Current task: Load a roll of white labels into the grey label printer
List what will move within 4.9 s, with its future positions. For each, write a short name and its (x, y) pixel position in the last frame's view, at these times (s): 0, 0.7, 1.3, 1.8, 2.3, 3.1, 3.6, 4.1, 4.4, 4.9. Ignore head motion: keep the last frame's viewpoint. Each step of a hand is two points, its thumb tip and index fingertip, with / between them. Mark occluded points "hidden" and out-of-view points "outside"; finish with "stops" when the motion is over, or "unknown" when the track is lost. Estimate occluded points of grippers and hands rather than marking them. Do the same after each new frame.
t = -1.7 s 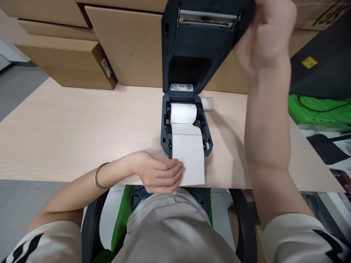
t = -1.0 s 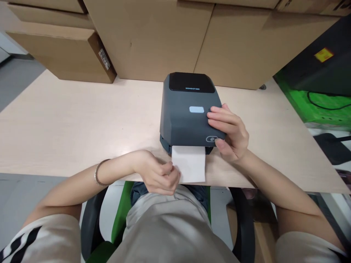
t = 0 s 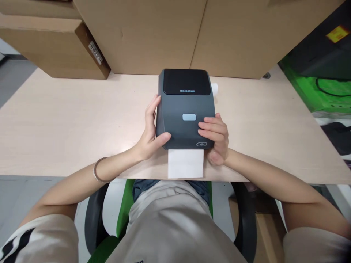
grey label printer with hinged lid: (186, 110) (187, 110) (185, 110) (184, 110) (185, 108) hidden hidden (182, 62) (182, 65) (182, 65)
wide roll of white labels: (185, 164) (185, 164) (185, 164) (185, 164) (185, 164) (185, 164) (185, 164) (185, 164) (176, 104) (177, 103)
left hand: (166, 138)/(157, 98) (170, 133)/(160, 93) (168, 151)/(162, 101) (176, 157)/(177, 122) (178, 155)/(181, 124) (176, 154)/(177, 124) (173, 149)/(177, 119) (174, 152)/(179, 127) (164, 151)/(176, 125) (160, 117)/(165, 112)
right hand: (209, 154)/(194, 133) (209, 157)/(200, 136) (211, 152)/(206, 113) (196, 143)/(186, 108) (187, 148)/(178, 114) unknown

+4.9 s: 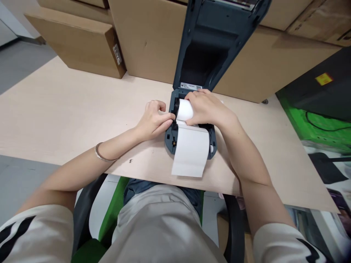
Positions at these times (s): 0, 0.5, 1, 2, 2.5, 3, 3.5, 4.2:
wide roll of white labels: (188, 112) (191, 105) (253, 85) (239, 100) (234, 107) stops
narrow roll of white labels: (218, 106) (218, 106) (218, 106) (218, 106) (218, 106) (217, 109) (215, 110) (225, 96)
left hand: (171, 121)/(174, 118) (172, 121)/(173, 122) (173, 121)/(173, 122) (172, 121)/(176, 120) (172, 121)/(176, 121) (172, 121)/(181, 119) (174, 120)/(181, 119) (174, 121)/(174, 121)
right hand: (189, 121)/(186, 104) (192, 119)/(189, 99) (245, 101)/(255, 79) unknown

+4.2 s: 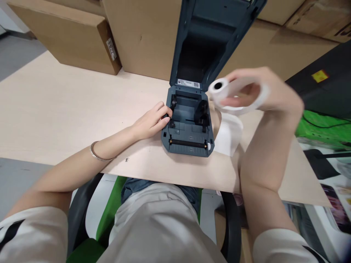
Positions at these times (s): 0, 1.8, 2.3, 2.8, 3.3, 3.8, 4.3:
grey label printer with hinged lid: (194, 79) (194, 79) (194, 79) (197, 71) (199, 72) (198, 110) (191, 118)
narrow roll of white labels: (220, 91) (184, 114) (185, 113) (187, 113) (187, 113) (188, 143) (193, 116)
left hand: (170, 118)/(171, 119) (168, 125)/(178, 113) (180, 158)/(185, 159) (178, 159)/(183, 158) (181, 160)/(184, 161) (179, 155)/(174, 163) (170, 165)/(176, 149)
right hand: (216, 102)/(217, 93) (212, 157)/(205, 167) (220, 167)/(208, 147) outside/(199, 33) outside (224, 131)/(230, 95) (203, 155)/(206, 133)

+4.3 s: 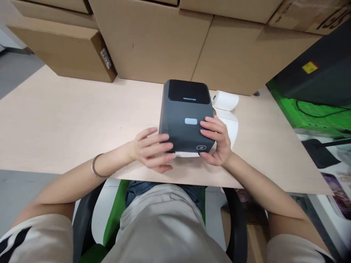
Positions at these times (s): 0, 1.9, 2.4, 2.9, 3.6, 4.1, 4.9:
grey label printer with hinged lid: (188, 118) (192, 111) (195, 108) (195, 95) (188, 75) stops
narrow roll of white labels: (186, 155) (186, 155) (186, 155) (186, 155) (186, 155) (188, 116) (181, 109)
left hand: (170, 165)/(174, 149) (169, 201)/(173, 204) (163, 138)/(166, 130) (161, 132)/(165, 111) (168, 130)/(173, 110) (168, 127)/(173, 117) (166, 122)/(166, 121)
right hand: (200, 153)/(200, 132) (218, 145)/(213, 112) (227, 127)/(240, 114) (216, 121)/(241, 82) (217, 80)/(223, 51) (194, 106)/(195, 106) (192, 93)/(187, 95)

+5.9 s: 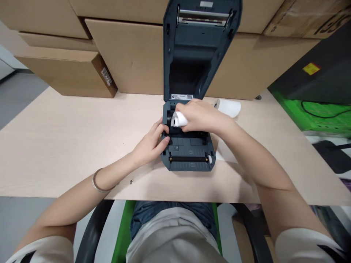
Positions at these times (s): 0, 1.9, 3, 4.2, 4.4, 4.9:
wide roll of white labels: (228, 109) (214, 109) (184, 124) stops
narrow roll of white labels: (180, 119) hidden (207, 103) stops
left hand: (170, 136)/(168, 135) (168, 130)/(168, 136) (168, 130)/(170, 135) (167, 131)/(171, 132) (165, 134)/(169, 124) (172, 184)/(189, 172)
right hand: (186, 125)/(181, 115) (210, 127)/(204, 103) (183, 132)/(176, 118) (168, 182)/(172, 148) (176, 189)/(176, 157) unknown

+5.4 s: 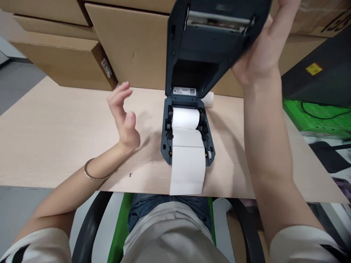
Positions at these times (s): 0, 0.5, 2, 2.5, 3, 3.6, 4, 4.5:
grey label printer with hinged lid: (191, 84) (192, 124) (189, 128) (189, 127) (190, 127) (191, 127) (192, 126) (199, 102)
left hand: (123, 118)/(133, 90) (186, 143)/(188, 117) (175, 174)/(184, 134) (181, 168)/(191, 138) (177, 171)/(186, 129) (176, 172)/(182, 132) (175, 172)/(180, 129) (169, 158)/(163, 114)
right hand: outside/(217, 9) (210, 142)/(193, 121) (203, 160)/(196, 135) (198, 161)/(194, 136) (204, 171)/(214, 128) (206, 172)/(208, 149) (209, 167)/(212, 153) (225, 147)/(258, 121)

